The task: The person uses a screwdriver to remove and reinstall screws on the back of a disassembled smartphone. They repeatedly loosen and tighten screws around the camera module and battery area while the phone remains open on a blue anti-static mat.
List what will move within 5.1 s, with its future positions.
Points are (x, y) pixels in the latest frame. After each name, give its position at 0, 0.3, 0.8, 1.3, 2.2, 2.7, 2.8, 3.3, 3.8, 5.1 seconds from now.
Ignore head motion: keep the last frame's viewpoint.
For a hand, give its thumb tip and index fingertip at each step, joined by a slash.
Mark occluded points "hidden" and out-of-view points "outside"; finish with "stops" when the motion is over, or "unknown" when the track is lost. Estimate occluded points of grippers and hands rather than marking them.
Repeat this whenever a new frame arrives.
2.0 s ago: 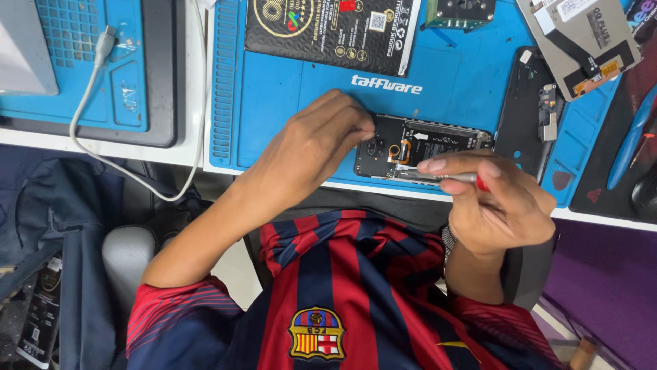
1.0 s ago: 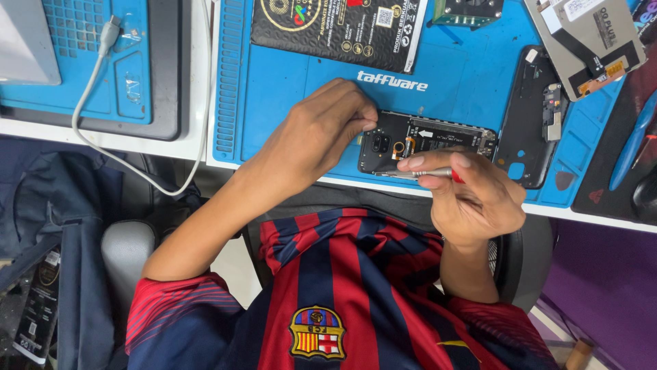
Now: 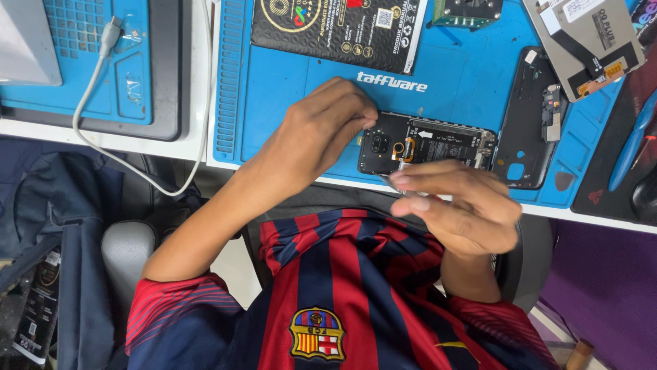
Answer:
silver screwdriver with red cap: (398, 187) (406, 190) (397, 188) (464, 177) (451, 168) (445, 164) (445, 164) (436, 163) (468, 167) (486, 173)
left hand: (371, 122)/(368, 115) (370, 130)/(373, 117) (374, 134)/(371, 120) (376, 146)/(379, 118) (374, 149)/(379, 125) (376, 153)/(387, 130) (376, 158)/(390, 129) (381, 169)/(388, 147) (375, 162)/(385, 154) (383, 156)/(388, 151)
right hand: (390, 208)/(408, 195) (389, 223)/(404, 199) (381, 213)/(395, 194) (472, 183)/(518, 164) (463, 180)/(511, 165) (464, 146)/(495, 145) (464, 147)/(493, 147) (457, 151)/(467, 142) (484, 169)/(538, 144) (505, 175)/(581, 162)

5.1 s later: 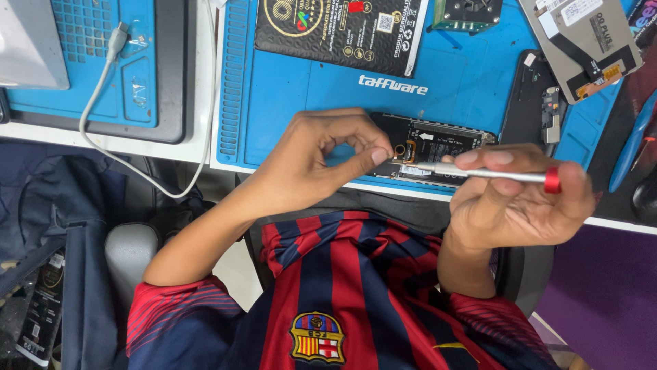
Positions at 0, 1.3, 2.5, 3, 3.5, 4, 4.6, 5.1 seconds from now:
silver screwdriver with red cap: (485, 174) (460, 162) (394, 170) (376, 183) (396, 178) (415, 173) (496, 184) (488, 196)
left hand: (383, 157)/(388, 152) (381, 186)/(387, 177) (358, 117)/(364, 106) (360, 116)/(362, 102) (367, 124)/(363, 112) (371, 127)/(381, 113) (393, 160)/(397, 149) (394, 179)/(395, 163)
right hand: (504, 176)/(578, 162) (465, 159)/(516, 119) (394, 162)/(410, 145) (367, 216)/(369, 207) (348, 210)/(355, 194) (423, 154)/(413, 154) (516, 195)/(587, 191) (509, 206)/(572, 209)

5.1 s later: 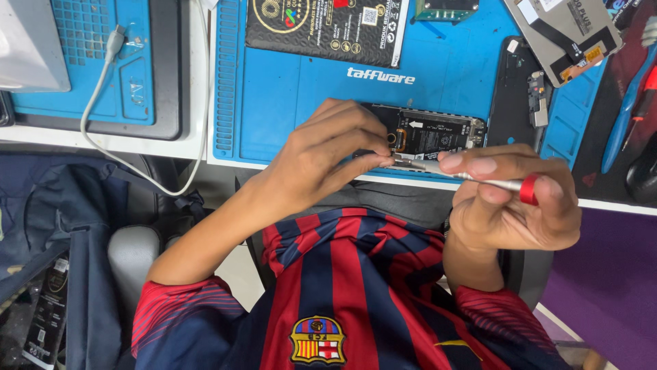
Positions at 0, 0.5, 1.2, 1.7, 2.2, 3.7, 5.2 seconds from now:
silver screwdriver with red cap: (472, 177) (468, 180) (443, 172) (434, 166) (498, 139) (444, 141) (414, 145)
left hand: (385, 169)/(384, 153) (385, 169)/(385, 156) (379, 169)/(378, 154) (375, 173)/(381, 154) (384, 168)/(389, 135) (383, 162)/(387, 141) (382, 161)/(385, 143)
right hand: (495, 186)/(550, 181) (486, 193)/(536, 185) (422, 169)/(423, 163) (402, 164)/(411, 156) (492, 140)/(558, 122) (437, 144)/(478, 124) (397, 156)/(417, 146)

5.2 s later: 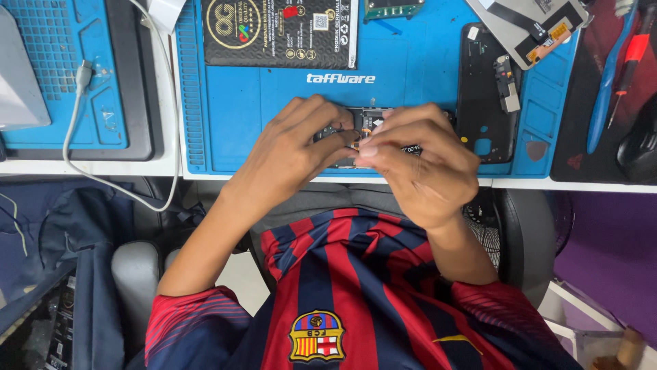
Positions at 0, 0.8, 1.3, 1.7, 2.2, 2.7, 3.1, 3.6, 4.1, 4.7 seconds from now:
silver screwdriver with red cap: (363, 145) (608, 58) (548, 82) (476, 114) (462, 134) (489, 136) (471, 163) (465, 176) (462, 178) (459, 175)
small black and silver phone speaker module: (506, 83) (506, 83) (494, 87) (450, 120) (450, 123) (457, 121) (466, 130) (460, 133) (461, 136) (466, 131)
left hand: (351, 162)/(350, 144) (353, 159)/(348, 140) (379, 139)/(367, 122) (426, 157)/(443, 103) (437, 179)/(454, 98) (428, 137)/(440, 123) (428, 137)/(443, 118) (432, 159)/(431, 132) (432, 158)/(441, 128) (436, 168)/(440, 116)
right hand: (351, 157)/(363, 146) (553, 73)/(552, 57) (490, 108)/(507, 96) (452, 134)/(456, 127) (447, 137)/(447, 132) (467, 138)/(464, 127) (446, 155)/(452, 150) (438, 174)/(442, 166) (437, 178)/(438, 166) (438, 175)/(435, 165)

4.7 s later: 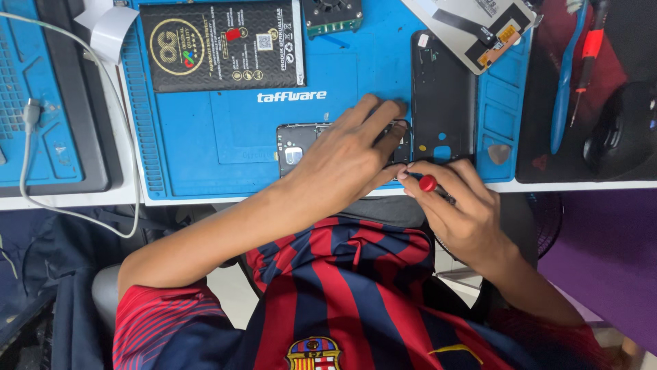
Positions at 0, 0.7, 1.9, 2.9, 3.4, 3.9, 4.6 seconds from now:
silver screwdriver with red cap: (425, 183) (525, 56) (526, 54) (502, 125) (505, 135) (493, 109) (468, 101)
left hand: (399, 178)/(398, 126) (402, 179)/(401, 121) (405, 179)/(404, 123) (405, 157)/(409, 141) (402, 158)/(410, 143) (388, 176)/(396, 161) (388, 186)/(397, 168)
right hand: (405, 184)/(399, 175) (524, 44)/(570, 33) (529, 42)/(583, 35) (513, 100)/(576, 89) (510, 119)/(580, 108) (488, 96)/(546, 80) (445, 98)/(501, 64)

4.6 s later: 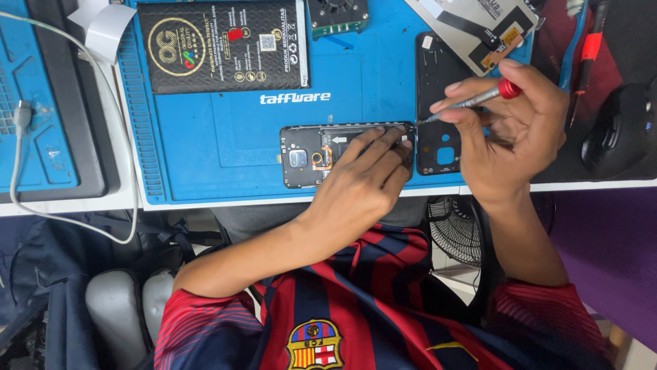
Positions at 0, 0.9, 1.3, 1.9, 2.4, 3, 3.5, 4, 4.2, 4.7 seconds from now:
silver screwdriver with red cap: (472, 102) (471, 105) (465, 109) (448, 130) (444, 130) (444, 132) (501, 129) (498, 130) (498, 134) (487, 138)
left hand: (391, 187)/(400, 169) (391, 187)/(400, 169) (392, 187)/(400, 168) (396, 182)/(402, 164) (412, 146)/(405, 137) (411, 136)/(408, 127) (415, 135)/(409, 125) (414, 138)/(412, 129) (415, 140)/(410, 130) (414, 141)/(406, 132)
right hand: (449, 99)/(507, 65) (446, 104)/(502, 71) (442, 112)/(487, 74) (429, 139)/(459, 113) (437, 122)/(456, 111) (446, 117)/(450, 110) (537, 115)/(586, 105) (530, 116)/(577, 111) (526, 131)/(578, 118) (509, 130)/(555, 118)

